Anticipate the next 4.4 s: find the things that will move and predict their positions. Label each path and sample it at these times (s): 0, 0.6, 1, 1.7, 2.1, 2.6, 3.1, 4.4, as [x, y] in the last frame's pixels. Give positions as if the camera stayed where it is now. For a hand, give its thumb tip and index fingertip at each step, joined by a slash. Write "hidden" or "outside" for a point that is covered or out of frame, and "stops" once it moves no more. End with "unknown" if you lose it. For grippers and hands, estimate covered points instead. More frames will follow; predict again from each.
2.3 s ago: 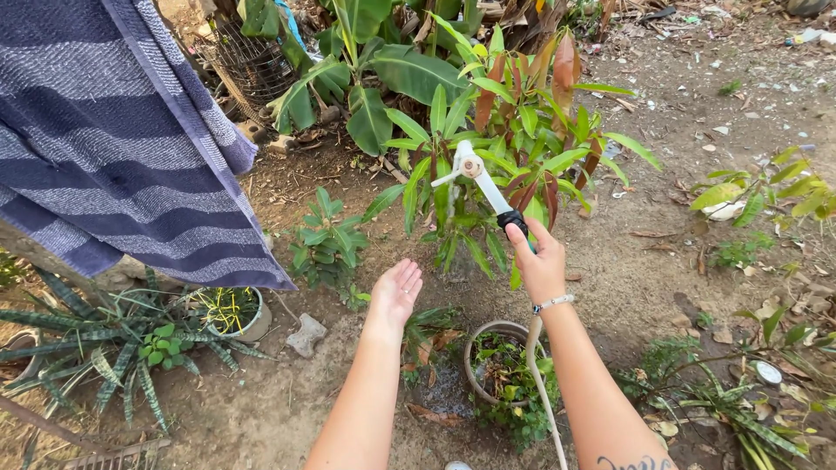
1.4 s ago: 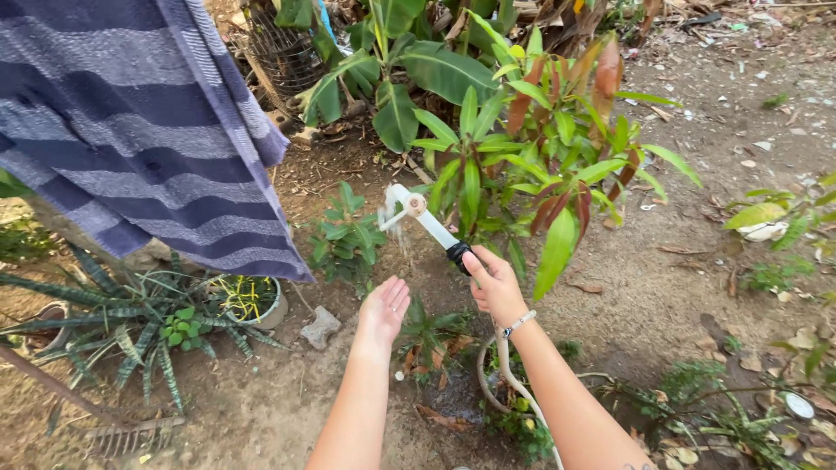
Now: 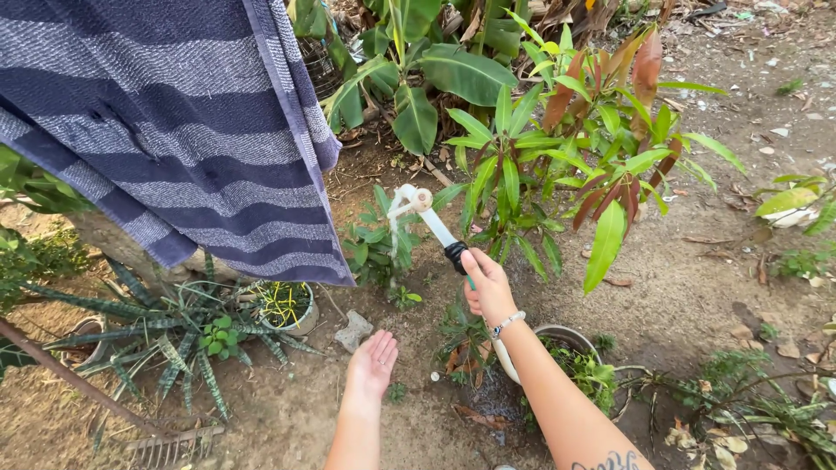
garden hose with white plastic tap nozzle: [439, 228] [429, 228] [435, 222] [424, 225] [412, 225] [408, 227] [405, 223] [382, 354]
left hand: [373, 337]/[384, 329] [358, 347]/[369, 338] [354, 347]/[365, 338] [351, 346]/[363, 337] [342, 350]/[354, 340] [337, 353]/[350, 344] [335, 357]/[347, 348] [342, 365]/[352, 360]
right hand: [466, 253]/[457, 252] [453, 251]/[447, 264] [456, 248]/[448, 246] [448, 248]/[438, 254] [436, 247]/[428, 256] [431, 249]/[425, 257] [426, 244]/[422, 253] [407, 374]/[416, 353]

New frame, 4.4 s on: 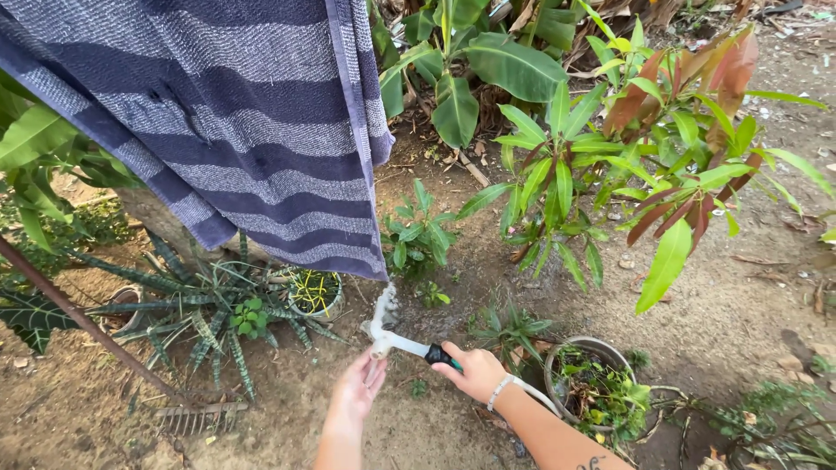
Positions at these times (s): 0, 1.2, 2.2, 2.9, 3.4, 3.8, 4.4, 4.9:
garden hose with white plastic tap nozzle: [410, 346] [318, 373] [230, 332] [224, 350] [244, 349] [246, 354] [257, 357] [255, 356]
left hand: [366, 353]/[375, 349] [305, 404]/[322, 398] [197, 343]/[219, 343] [204, 345]/[224, 345] [233, 338]/[251, 338] [229, 342]/[246, 338] [232, 360]/[246, 359] [226, 369]/[241, 358]
right hand: [435, 368]/[444, 348] [348, 390]/[355, 386] [233, 354]/[259, 349] [225, 371]/[251, 363] [247, 370]/[271, 364] [228, 372]/[254, 362] [242, 375]/[270, 366] [243, 376]/[270, 365]

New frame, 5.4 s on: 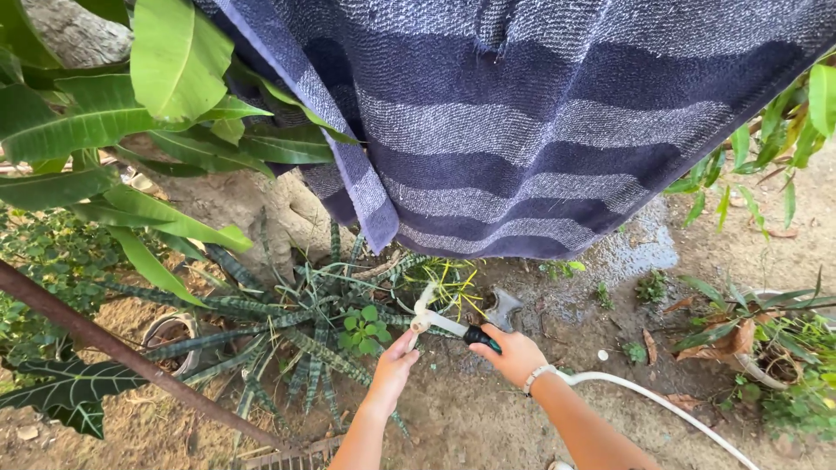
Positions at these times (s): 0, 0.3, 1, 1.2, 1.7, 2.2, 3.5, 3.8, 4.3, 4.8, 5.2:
garden hose with white plastic tap nozzle: [449, 326] [442, 324] [402, 348] [336, 361] [233, 345] [326, 299] [319, 296] [318, 293] [308, 299] [309, 295] [298, 303]
left hand: [417, 351]/[413, 329] [410, 354]/[406, 329] [349, 354]/[369, 349] [284, 374]/[302, 364] [214, 360]/[235, 347] [225, 350]/[248, 338] [249, 353]/[271, 343] [248, 352]/[270, 343] [241, 353]/[263, 341] [200, 334]/[219, 325] [93, 330]/[51, 290]
right hand: [471, 348]/[481, 333] [467, 347]/[475, 330] [432, 369]/[435, 348] [370, 382]/[375, 357] [256, 377]/[274, 365] [340, 334]/[352, 332] [336, 330]/[350, 324] [335, 327]/[351, 317] [328, 330]/[341, 319] [331, 329]/[340, 318] [319, 337]/[335, 324]

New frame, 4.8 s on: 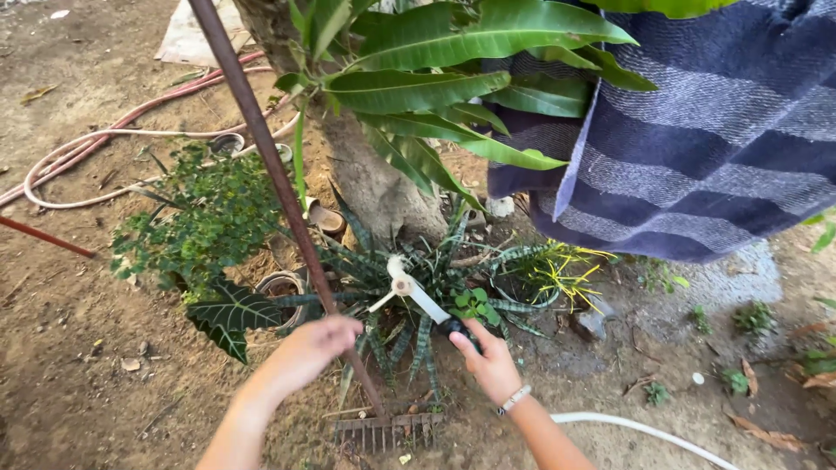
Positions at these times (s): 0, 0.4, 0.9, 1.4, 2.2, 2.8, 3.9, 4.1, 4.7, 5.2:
garden hose with white plastic tap nozzle: [428, 305] [420, 312] [401, 315] [401, 317] [472, 324] [412, 346] [399, 342] [405, 335] [465, 307] [356, 322]
left hand: [345, 331]/[355, 325] [269, 317]/[235, 279] [326, 319]/[330, 306] [360, 320]/[361, 313] [431, 334]/[433, 310] [363, 367]/[368, 345] [364, 375]/[346, 340] [366, 366]/[349, 329] [417, 335]/[413, 298] [294, 317]/[307, 303]
right hand: [452, 339]/[454, 330] [442, 345]/[451, 335] [427, 348]/[431, 334] [429, 348]/[432, 337] [494, 357]/[500, 345] [440, 376]/[448, 359] [426, 376]/[437, 358] [428, 371]/[441, 355] [488, 345]/[497, 331] [388, 364]/[401, 342]

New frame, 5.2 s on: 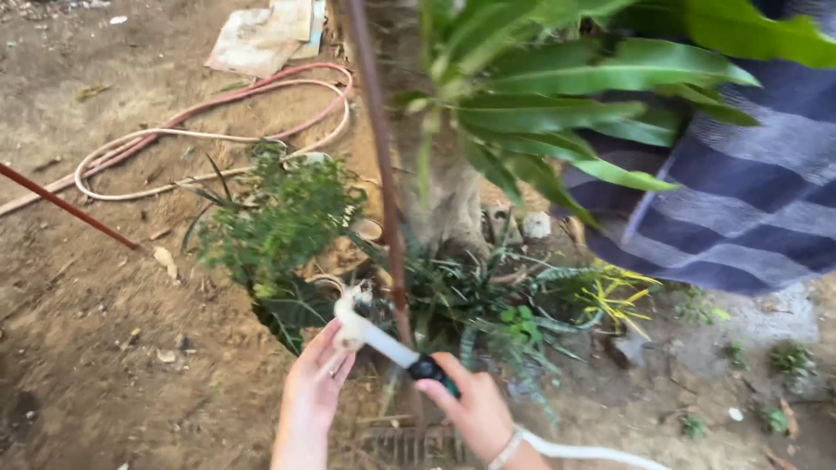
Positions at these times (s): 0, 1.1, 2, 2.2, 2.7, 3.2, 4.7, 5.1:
garden hose with white plastic tap nozzle: [389, 347] [333, 315] [343, 309] [343, 308] [345, 307] [357, 308] [294, 306] [209, 260]
left hand: [322, 344]/[332, 329] [278, 291]/[296, 285] [274, 291]/[291, 285] [276, 292]/[293, 286] [283, 297]/[299, 292] [300, 290]/[314, 287] [230, 292]/[250, 285] [200, 260]/[212, 258]
right hand: [423, 388]/[432, 366] [362, 337]/[363, 332] [374, 328]/[379, 319] [377, 325]/[376, 324] [377, 326]/[376, 324] [385, 327]/[381, 336] [327, 328]/[327, 328] [248, 276]/[249, 289]

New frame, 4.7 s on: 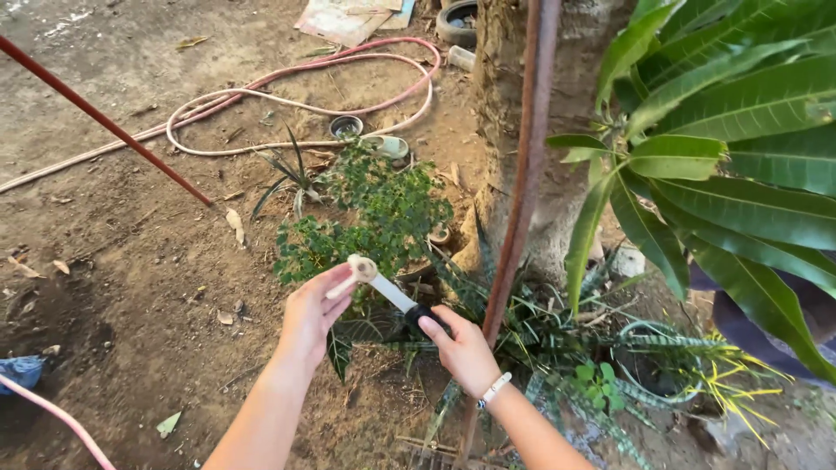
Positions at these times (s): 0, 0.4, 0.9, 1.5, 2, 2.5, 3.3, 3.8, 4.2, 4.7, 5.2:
garden hose with white plastic tap nozzle: [392, 294] [328, 243] [288, 253] [317, 225] [346, 161] [352, 152] [383, 117] [377, 109] [371, 113] [360, 117] [364, 126]
left hand: [333, 272]/[349, 266] [297, 232]/[307, 231] [291, 228]/[306, 227] [314, 210]/[324, 224] [331, 155]/[346, 159] [336, 154]/[350, 156] [357, 104]/[371, 104] [348, 107]/[371, 105] [346, 91]/[363, 88] [327, 108]/[345, 109] [330, 119]/[335, 114]
right hand: [425, 322]/[421, 320] [368, 265]/[362, 276] [328, 264]/[333, 284] [345, 252]/[349, 264] [376, 183]/[383, 195] [378, 174]/[382, 193] [401, 139]/[411, 153] [394, 128]/[406, 142] [395, 136]/[399, 142] [385, 137]/[390, 148] [389, 148]/[397, 152]

